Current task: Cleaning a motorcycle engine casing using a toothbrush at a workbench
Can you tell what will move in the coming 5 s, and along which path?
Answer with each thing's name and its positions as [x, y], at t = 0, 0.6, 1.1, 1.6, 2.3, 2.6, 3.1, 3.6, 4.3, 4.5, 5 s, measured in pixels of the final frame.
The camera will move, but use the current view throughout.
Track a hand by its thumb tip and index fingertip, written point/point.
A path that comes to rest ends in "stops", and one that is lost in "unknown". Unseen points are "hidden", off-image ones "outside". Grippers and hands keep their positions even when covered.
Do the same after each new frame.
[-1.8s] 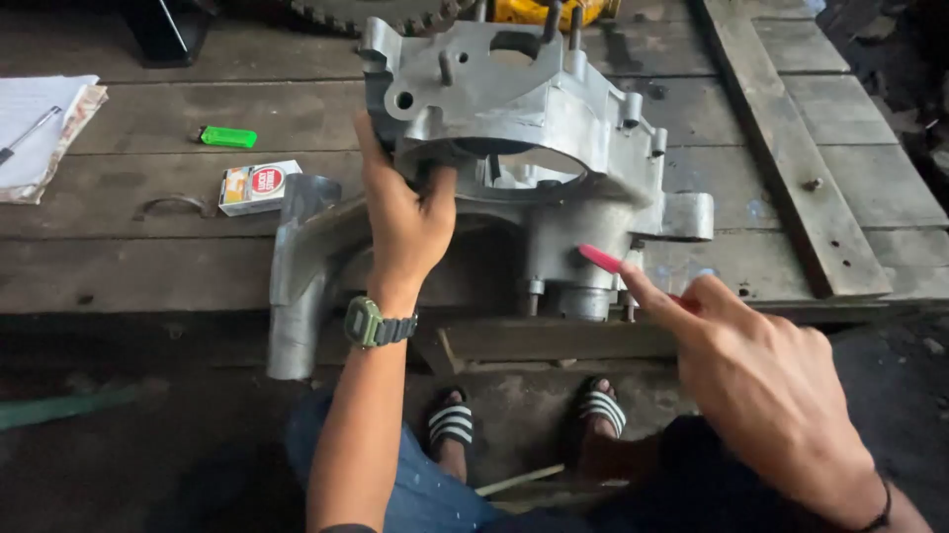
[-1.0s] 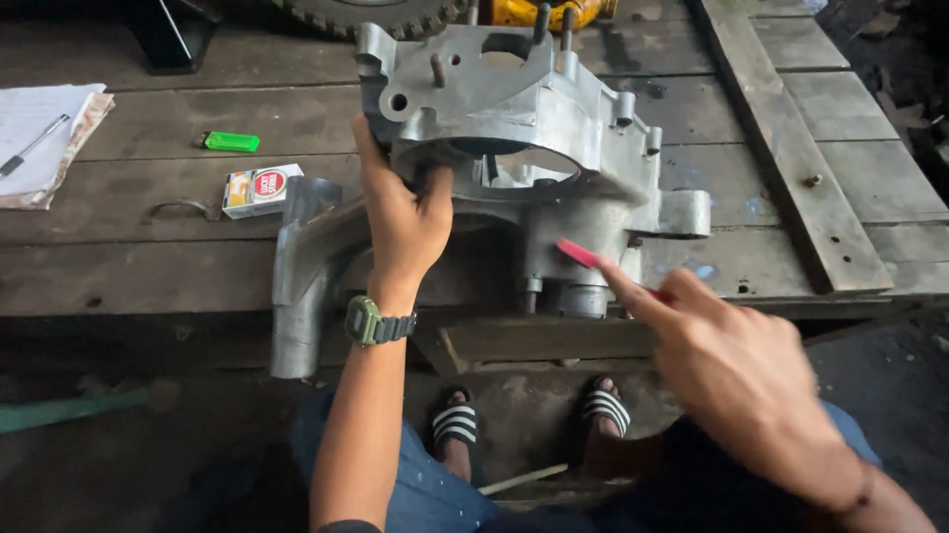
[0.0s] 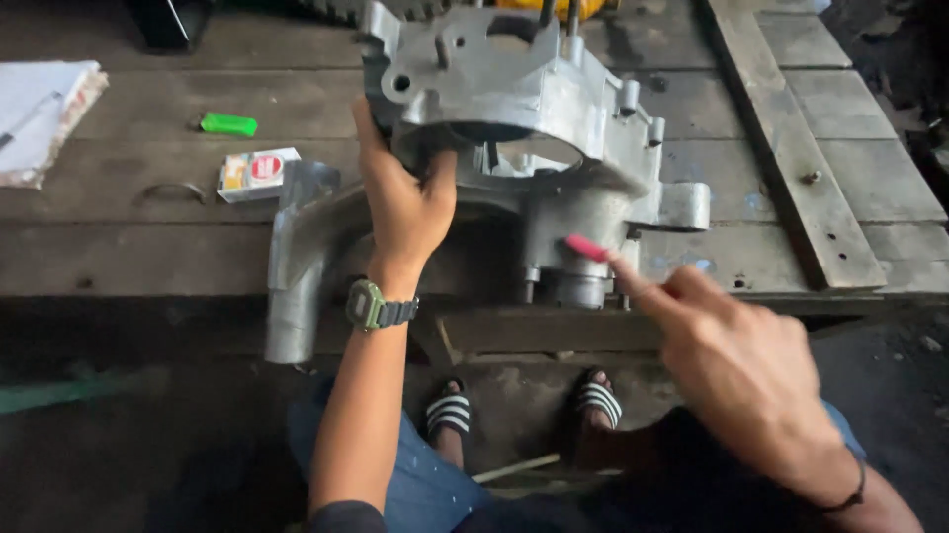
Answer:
pink toothbrush: [627, 266] [603, 278] [668, 240] [674, 223] [730, 183] [707, 199] [670, 223] [680, 220] [613, 286] [648, 245] [632, 266]
left hand: [438, 143]/[410, 111] [440, 143]/[400, 94] [440, 139]/[385, 82] [427, 143]/[400, 90] [432, 138]/[400, 95] [429, 151]/[403, 92] [426, 149]/[387, 77] [431, 145]/[390, 82] [428, 144]/[404, 105] [430, 142]/[406, 119] [430, 137]/[410, 106]
right hand: [677, 331]/[613, 254] [644, 342]/[591, 262] [697, 264]/[657, 220] [657, 225]/[678, 218] [689, 197]/[751, 185] [686, 198]/[723, 192] [637, 233]/[688, 219] [686, 225]/[695, 230] [633, 299]/[621, 296] [648, 253]/[663, 264] [649, 276]/[643, 270]

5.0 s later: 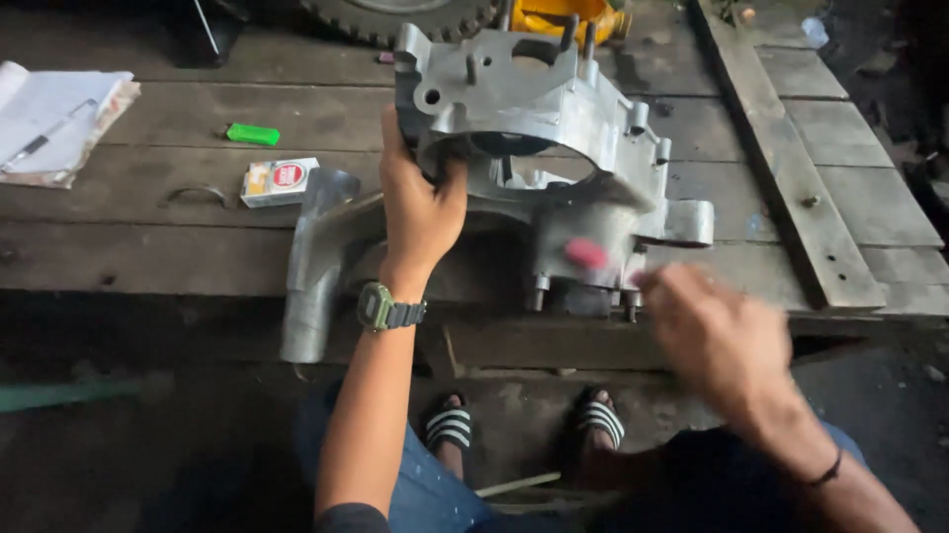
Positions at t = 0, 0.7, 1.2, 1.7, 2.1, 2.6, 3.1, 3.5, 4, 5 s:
pink toothbrush: [635, 278] [664, 247] [613, 290] [603, 278] [630, 241] [609, 277] [632, 295] [642, 293] [630, 297] [654, 284]
left hand: [448, 151]/[432, 121] [443, 156]/[429, 124] [446, 156]/[430, 129] [452, 162]/[434, 142] [450, 154]/[433, 132] [446, 156]/[427, 142] [447, 158]/[429, 135] [448, 156]/[428, 114] [489, 152]/[433, 111] [498, 156]/[437, 120]
right hand: [651, 288]/[646, 283] [659, 254]/[672, 261] [621, 306]/[629, 302] [619, 280]/[629, 281] [644, 236]/[641, 239] [612, 287]/[631, 288] [647, 305]/[643, 304] [655, 304]/[649, 303] [644, 315]/[640, 309] [662, 293]/[660, 300]

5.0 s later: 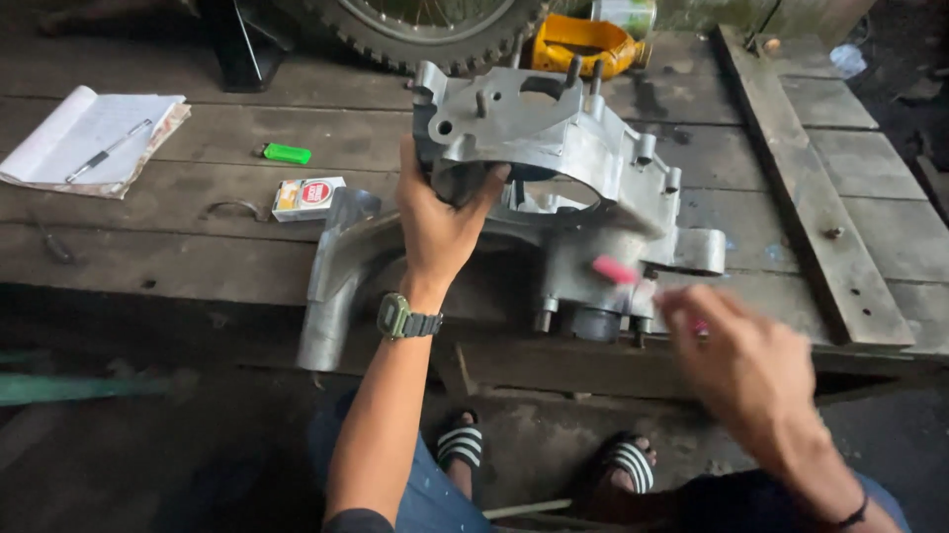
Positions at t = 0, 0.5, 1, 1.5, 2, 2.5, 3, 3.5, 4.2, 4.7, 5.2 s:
pink toothbrush: [660, 301] [635, 318] [643, 318] [675, 282] [650, 319] [697, 294] [697, 278] [638, 316] [643, 312] [662, 306] [662, 295]
left hand: [505, 172]/[450, 137] [497, 163]/[445, 135] [498, 163]/[440, 118] [498, 163]/[442, 113] [498, 161]/[438, 111] [497, 166]/[441, 114] [496, 165]/[440, 114] [493, 170]/[429, 118] [495, 168]/[445, 127] stops
right hand: [667, 310]/[666, 316] [643, 336]/[648, 333] [667, 332]/[661, 321] [677, 288]/[685, 295] [673, 335]/[654, 329] [722, 304]/[712, 286] [708, 287]/[716, 290] [672, 361]/[652, 325] [671, 340]/[650, 313] [685, 331]/[672, 316] [682, 319]/[667, 302]

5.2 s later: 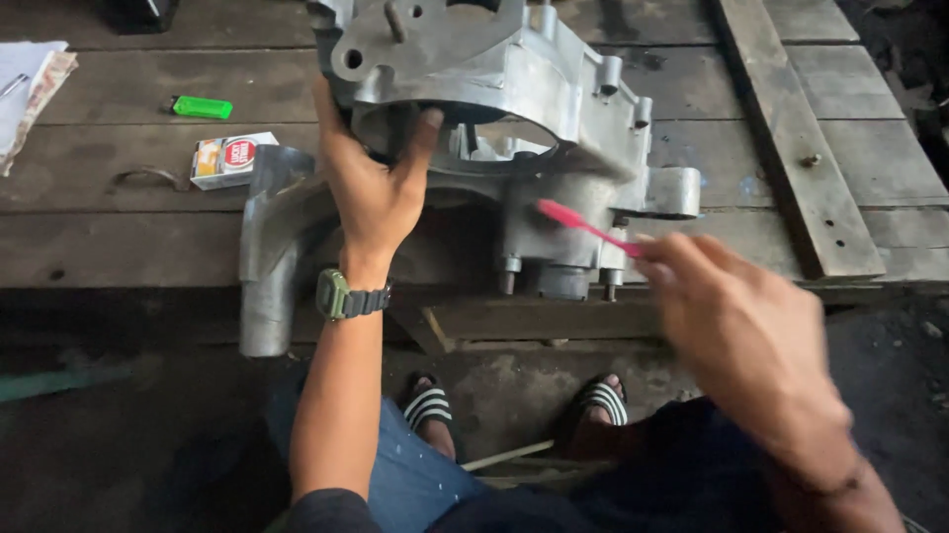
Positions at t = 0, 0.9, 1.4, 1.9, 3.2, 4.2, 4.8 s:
pink toothbrush: [630, 249] [630, 262] [614, 266] [646, 271] [604, 262] stops
left hand: [432, 111]/[363, 63] [432, 114]/[357, 55] [434, 118]/[348, 54] [430, 114]/[358, 61] [430, 123]/[368, 84] [426, 118]/[372, 81] [426, 119]/[360, 66]
right hand: [652, 274]/[636, 256] [644, 287]/[641, 271] [626, 294]/[631, 277] [663, 297]/[659, 279] [626, 283]/[622, 292] [628, 288]/[625, 282] [635, 298]/[616, 273]

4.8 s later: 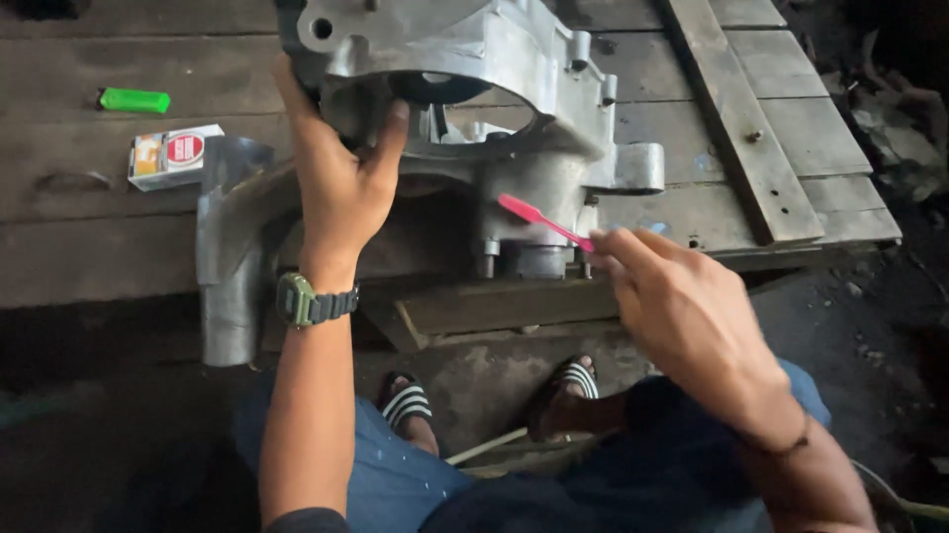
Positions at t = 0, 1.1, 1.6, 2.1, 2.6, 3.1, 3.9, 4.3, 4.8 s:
pink toothbrush: [586, 244] [615, 245] [618, 226] [641, 190] [634, 158] [620, 172] [611, 165] [589, 195] [638, 158]
left hand: [397, 99]/[323, 42] [395, 99]/[321, 44] [392, 100]/[324, 49] [394, 105]/[325, 46] [391, 109]/[336, 62] [394, 103]/[333, 54] [393, 106]/[340, 63] stops
right hand: [615, 271]/[594, 249] [638, 269]/[618, 241] [636, 242]/[614, 231] [647, 191]/[672, 199] [626, 160]/[664, 156] [627, 173]/[645, 170] [645, 127]/[655, 150] [608, 156]/[623, 185] [674, 121]/[679, 145]

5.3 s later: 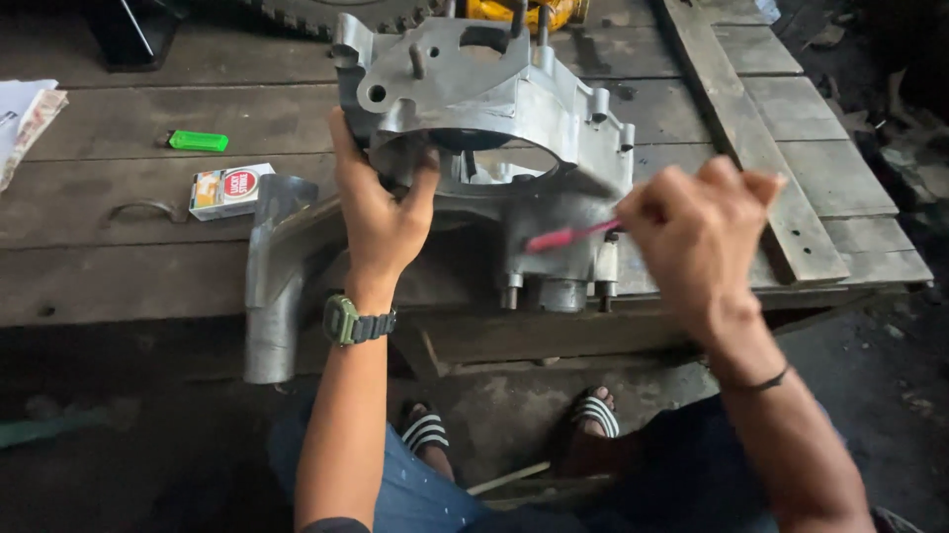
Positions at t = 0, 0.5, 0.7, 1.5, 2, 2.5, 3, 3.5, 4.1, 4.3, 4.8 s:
pink toothbrush: [612, 225] [636, 200] [639, 193] [607, 241] [664, 198] [610, 234] [668, 201] [638, 215] [620, 226] [606, 244] [651, 220]
left hand: [428, 148]/[387, 118] [429, 150]/[387, 116] [429, 150]/[386, 120] [424, 156]/[394, 113] [426, 152]/[386, 114] [417, 158]/[377, 98] [411, 154]/[378, 105] [410, 156]/[369, 97] [414, 162]/[352, 96] [412, 164]/[363, 100] [408, 164]/[341, 96]
right hand: [638, 184]/[650, 217] [661, 167]/[670, 192] [663, 156]/[676, 180] [621, 211]/[646, 228] [695, 155]/[706, 188] [625, 196]/[645, 214] [693, 162]/[701, 189] [667, 181]/[684, 199] [635, 188]/[652, 205] [624, 200]/[640, 229] [684, 171]/[699, 192]

